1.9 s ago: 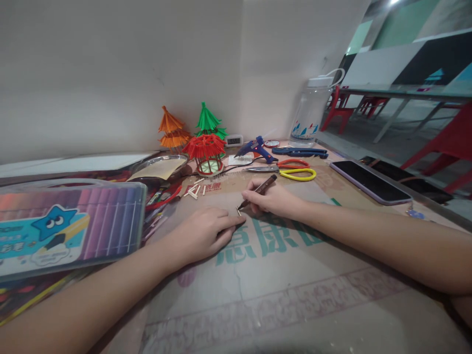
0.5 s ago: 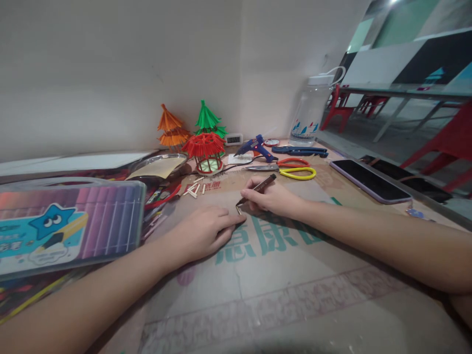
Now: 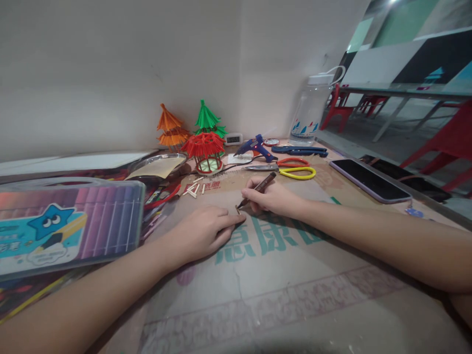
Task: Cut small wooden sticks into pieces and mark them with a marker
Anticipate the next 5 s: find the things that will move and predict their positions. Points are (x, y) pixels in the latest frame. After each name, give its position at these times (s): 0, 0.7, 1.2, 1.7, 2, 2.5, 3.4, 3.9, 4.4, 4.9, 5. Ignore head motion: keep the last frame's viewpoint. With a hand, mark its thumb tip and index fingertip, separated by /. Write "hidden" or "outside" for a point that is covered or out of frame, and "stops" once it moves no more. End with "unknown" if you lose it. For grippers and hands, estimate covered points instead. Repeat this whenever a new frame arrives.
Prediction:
left hand: (232, 229)/(245, 221) (230, 216)/(239, 211) (230, 216)/(239, 210) (230, 216)/(238, 211) (229, 216)/(237, 211) (229, 216)/(236, 213) (229, 217)/(237, 213) (229, 217)/(237, 213) (229, 217)/(234, 215) stops
right hand: (240, 192)/(248, 198) (240, 199)/(248, 204) (241, 198)/(249, 203) (241, 197)/(248, 202) (240, 198)/(248, 202) (239, 200)/(248, 203) stops

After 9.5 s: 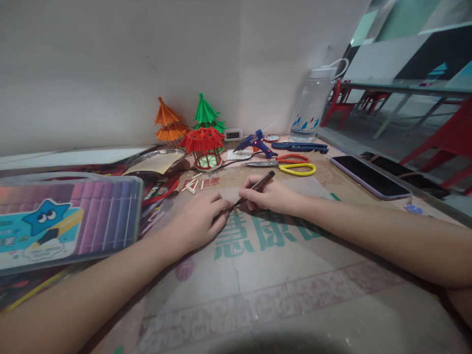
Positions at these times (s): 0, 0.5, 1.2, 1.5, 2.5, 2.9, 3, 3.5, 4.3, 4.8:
brown marker pen: (254, 189) (258, 185) (269, 172) (267, 173) (260, 182) (258, 187) stops
small wooden stick piece: (235, 210) (234, 209) (228, 181) stops
left hand: (228, 213)/(230, 214) (225, 212)/(229, 206) (229, 184)/(228, 176) (206, 182)/(207, 176) (231, 220)/(230, 209) (230, 219)/(238, 214) stops
right hand: (236, 195)/(244, 197) (240, 189)/(247, 194) (254, 167)/(256, 177) (252, 170)/(254, 180) (243, 182)/(247, 189) (239, 191)/(243, 193) (240, 193)/(244, 195) (240, 192)/(246, 195) (239, 191)/(244, 195) (239, 196)/(245, 198)

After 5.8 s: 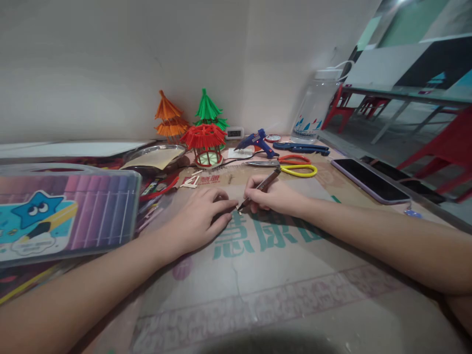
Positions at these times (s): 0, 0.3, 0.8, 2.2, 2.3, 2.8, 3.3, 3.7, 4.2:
left hand: (230, 215)/(239, 208) (230, 215)/(238, 208) (230, 215)/(239, 208) (230, 214)/(240, 208) (230, 214)/(239, 207) (231, 223)/(242, 218) stops

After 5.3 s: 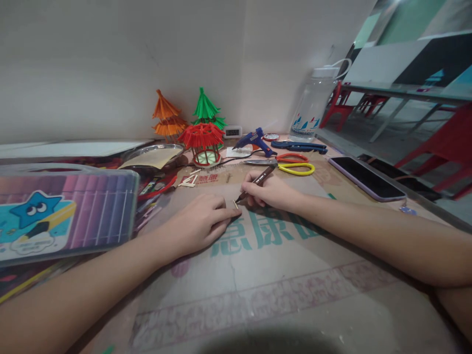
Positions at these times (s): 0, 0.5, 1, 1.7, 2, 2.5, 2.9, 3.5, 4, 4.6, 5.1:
left hand: (229, 220)/(242, 216) (228, 220)/(241, 216) (229, 220)/(242, 216) (228, 213)/(237, 206) (228, 213)/(237, 207) (228, 214)/(235, 207) (228, 214)/(236, 207) (228, 214)/(236, 207) (228, 215)/(237, 207) (228, 222)/(238, 219) (232, 217)/(242, 202)

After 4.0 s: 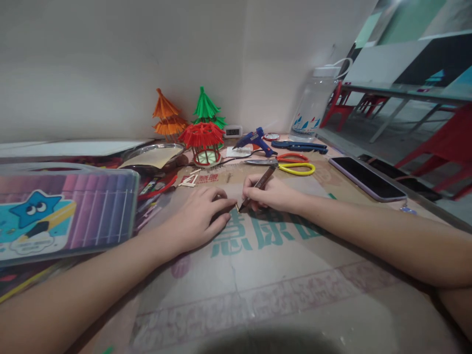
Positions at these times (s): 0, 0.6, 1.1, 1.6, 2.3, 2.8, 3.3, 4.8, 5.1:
left hand: (230, 217)/(238, 210) (230, 225)/(239, 221) (233, 219)/(243, 204) (231, 220)/(242, 205) (231, 219)/(241, 206) (231, 220)/(240, 207) (231, 219)/(239, 206) (232, 225)/(243, 221) (232, 225)/(244, 220)

